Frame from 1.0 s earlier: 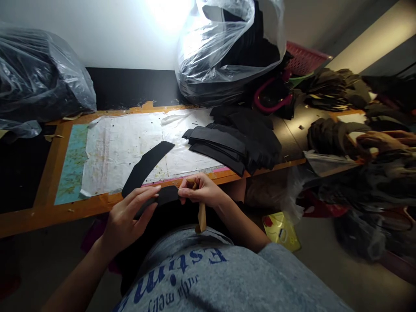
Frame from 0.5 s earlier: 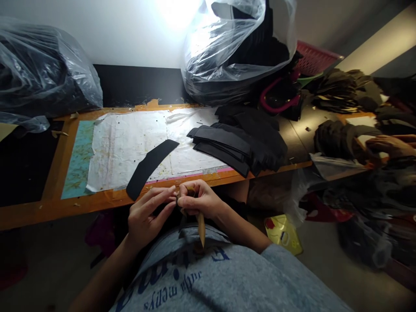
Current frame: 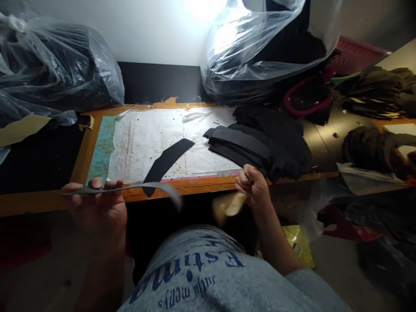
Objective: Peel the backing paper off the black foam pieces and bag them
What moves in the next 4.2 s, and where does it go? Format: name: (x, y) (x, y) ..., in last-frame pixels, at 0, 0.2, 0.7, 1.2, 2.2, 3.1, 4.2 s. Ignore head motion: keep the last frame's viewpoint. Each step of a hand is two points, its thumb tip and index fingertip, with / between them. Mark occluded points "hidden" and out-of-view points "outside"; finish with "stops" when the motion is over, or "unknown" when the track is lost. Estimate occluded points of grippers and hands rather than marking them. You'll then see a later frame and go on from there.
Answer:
curved black foam piece: (130, 186) (157, 197) (200, 201) (187, 186) (182, 181) (185, 182) (188, 188)
curved black foam piece: (166, 161) (166, 161) (178, 161) (186, 173) (182, 174) (184, 177) (187, 184)
tan backing paper strips: (233, 205) (231, 209) (234, 208) (216, 204) (213, 186) (212, 174) hidden
left hand: (92, 187)/(94, 184) (157, 189)/(161, 182) (177, 169)/(176, 152) (163, 190)/(161, 176) (159, 184)/(161, 178) (175, 194)/(171, 178) (170, 183)/(168, 154)
right hand: (248, 165)/(251, 179) (216, 191)/(214, 181) (239, 186)/(240, 190) (215, 177)/(217, 181) (203, 173)/(208, 179) (198, 178)/(211, 176) unknown

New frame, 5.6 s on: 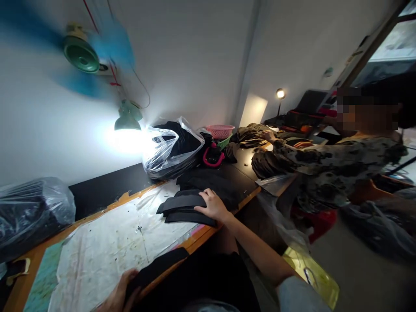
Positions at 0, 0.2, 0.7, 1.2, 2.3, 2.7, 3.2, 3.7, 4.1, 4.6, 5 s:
stack of black foam pieces: (188, 208) (186, 208) (185, 215) (197, 205) (197, 218) (198, 219) (210, 198) (209, 203) (201, 216) (195, 220) (189, 224)
right hand: (196, 206)/(199, 195) (196, 206)/(196, 199) (195, 230)/(196, 212) (206, 218)/(209, 198) (205, 234)/(205, 202) (208, 229)/(203, 205) (215, 213)/(221, 188) (215, 218)/(222, 184) (208, 233)/(210, 196) (204, 235)/(201, 196) (209, 235)/(194, 207)

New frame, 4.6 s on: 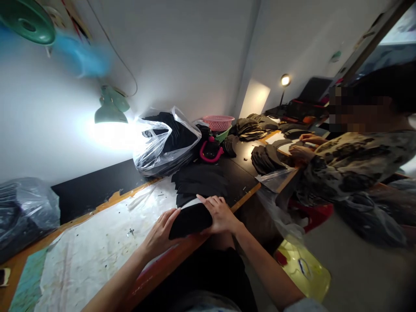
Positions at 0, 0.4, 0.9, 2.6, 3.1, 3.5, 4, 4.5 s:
stack of black foam pieces: (190, 221) (184, 225) (185, 223) (221, 213) (218, 215) (200, 205) (179, 218) (201, 140)
left hand: (182, 235)/(178, 208) (179, 238)/(171, 207) (181, 237)/(181, 208) (201, 227)/(200, 218) (192, 215)/(201, 216) (173, 210)/(184, 211) (165, 207)/(162, 201) (166, 131)/(162, 129)
right hand: (200, 238)/(197, 196) (206, 237)/(190, 208) (190, 238)/(184, 203) (221, 202)/(195, 206) (215, 215)/(183, 210) unknown

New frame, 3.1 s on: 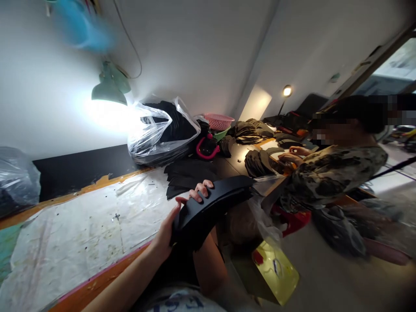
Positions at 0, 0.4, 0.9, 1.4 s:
stack of black foam pieces: (208, 208) (191, 197) (168, 208) (201, 133)
left hand: (182, 205)/(191, 208) (164, 199)/(174, 202) (156, 195)/(153, 189) (166, 120)/(162, 118)

